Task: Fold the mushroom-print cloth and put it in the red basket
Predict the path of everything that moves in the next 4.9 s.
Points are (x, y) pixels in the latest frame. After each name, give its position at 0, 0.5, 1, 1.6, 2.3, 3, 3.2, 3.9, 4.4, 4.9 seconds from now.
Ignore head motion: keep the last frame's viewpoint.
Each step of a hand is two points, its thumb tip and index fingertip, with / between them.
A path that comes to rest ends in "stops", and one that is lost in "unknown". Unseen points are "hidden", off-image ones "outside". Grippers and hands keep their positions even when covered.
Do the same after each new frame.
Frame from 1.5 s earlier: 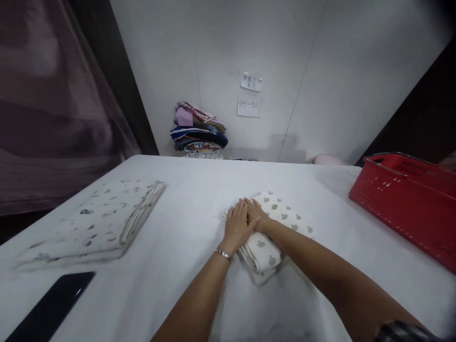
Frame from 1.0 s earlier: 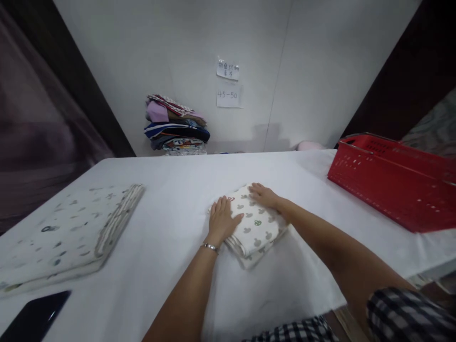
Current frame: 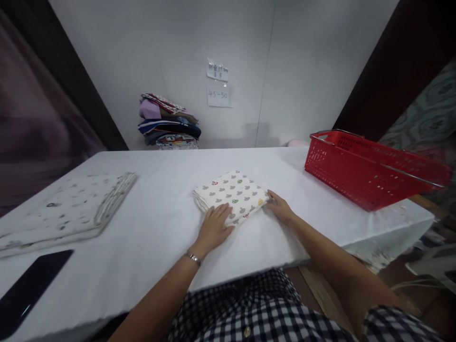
left hand: (233, 225)/(234, 209) (225, 214)/(227, 208) (231, 225)/(231, 213) (217, 231)/(210, 216) unknown
right hand: (266, 205)/(267, 190) (263, 200)/(261, 188) (269, 201)/(265, 192) (265, 205)/(258, 194) (233, 221)/(223, 216) (230, 227)/(217, 222) (229, 226)/(216, 222) (227, 229)/(214, 222) (224, 233)/(212, 223) (221, 234)/(211, 223)

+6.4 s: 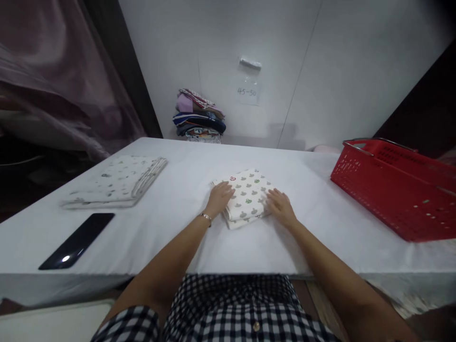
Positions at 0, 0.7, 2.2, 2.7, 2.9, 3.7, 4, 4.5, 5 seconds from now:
left hand: (233, 191)/(233, 187) (233, 222)/(230, 217) (214, 178)/(215, 184) (222, 183)/(215, 183) (220, 181)/(216, 181) (220, 180)/(218, 181) (222, 179)/(220, 181) (223, 177)/(221, 177) (241, 186)/(236, 177)
right hand: (267, 202)/(263, 195) (247, 216)/(240, 211) (236, 222)/(229, 213) (235, 222)/(226, 212) (235, 221)/(227, 215) (234, 222)/(226, 218) (235, 222)/(226, 218) (235, 224)/(225, 218) (235, 227)/(225, 217)

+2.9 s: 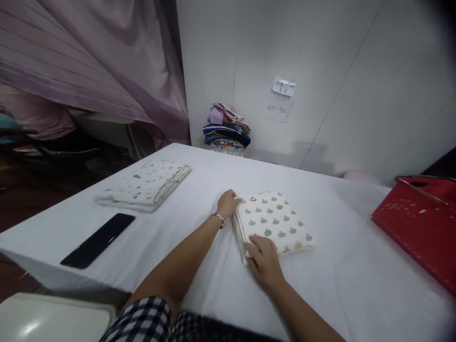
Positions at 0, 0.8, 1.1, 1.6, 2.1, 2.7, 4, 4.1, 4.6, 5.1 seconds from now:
left hand: (240, 199)/(236, 198) (240, 198)/(238, 199) (242, 197)/(240, 199) (244, 196)/(242, 194) (262, 209)/(257, 197) (262, 210)/(258, 198) (265, 227)/(253, 208) (265, 228)/(253, 209) (254, 220)/(246, 206) (246, 218)/(238, 216)
right hand: (253, 254)/(244, 244) (251, 254)/(243, 247) (252, 255)/(242, 247) (252, 257)/(242, 247) (251, 260)/(241, 245) (255, 247)/(251, 230) (262, 203)/(264, 194) (261, 204)/(264, 195) (282, 203)/(283, 197) (291, 214)/(291, 218)

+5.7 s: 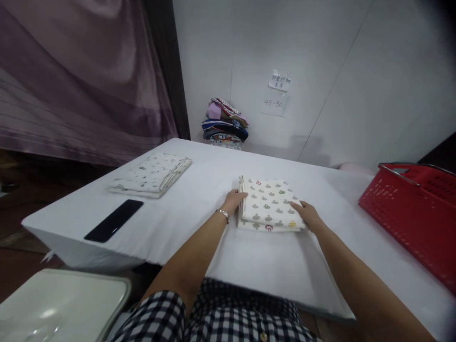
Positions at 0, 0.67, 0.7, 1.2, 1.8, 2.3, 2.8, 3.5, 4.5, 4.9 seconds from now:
left hand: (249, 194)/(245, 194) (242, 223)/(242, 217) (243, 223)/(243, 217) (246, 225)/(244, 226) (250, 222)/(242, 226) (249, 219)/(242, 225) (254, 216)/(254, 210) (256, 229)/(259, 216) stops
right hand: (291, 204)/(291, 205) (255, 224)/(250, 216) (255, 223)/(250, 215) (257, 226)/(249, 218) (274, 234)/(267, 222) (264, 228)/(259, 220) (261, 229)/(255, 224) (245, 193)/(247, 185) (239, 192)/(241, 184) (250, 190)/(254, 183)

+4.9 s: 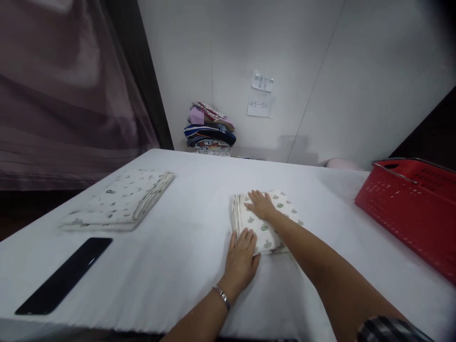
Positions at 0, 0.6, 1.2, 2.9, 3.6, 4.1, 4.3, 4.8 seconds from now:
white mushroom-print cloth: (266, 219) (270, 220) (273, 223) (287, 227) (289, 227) (266, 197) (257, 203) (257, 204)
left hand: (256, 255)/(259, 237) (250, 239)/(249, 228) (249, 224)/(244, 222) (258, 207)/(256, 213) (264, 206)/(263, 214) (241, 195)/(241, 203) (233, 206)/(235, 214) (230, 210)/(233, 212)
right hand: (246, 205)/(248, 194) (289, 210)/(294, 203) (296, 221)/(289, 221) (315, 224)/(318, 234) (309, 226)/(309, 222) (286, 191)/(288, 187) (277, 203)/(282, 199) (281, 208)/(281, 204)

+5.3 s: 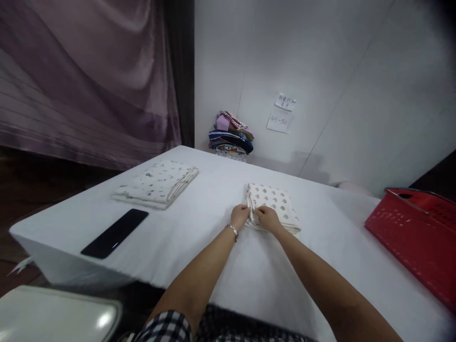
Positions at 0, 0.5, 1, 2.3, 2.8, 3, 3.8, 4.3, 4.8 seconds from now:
right hand: (256, 210)/(256, 215) (251, 219)/(254, 218) (264, 210)/(261, 211) (257, 214)/(259, 218) (260, 214)/(260, 215) (266, 212)/(265, 211) (261, 211)/(260, 216) (252, 221)/(254, 219) (266, 208)/(263, 210)

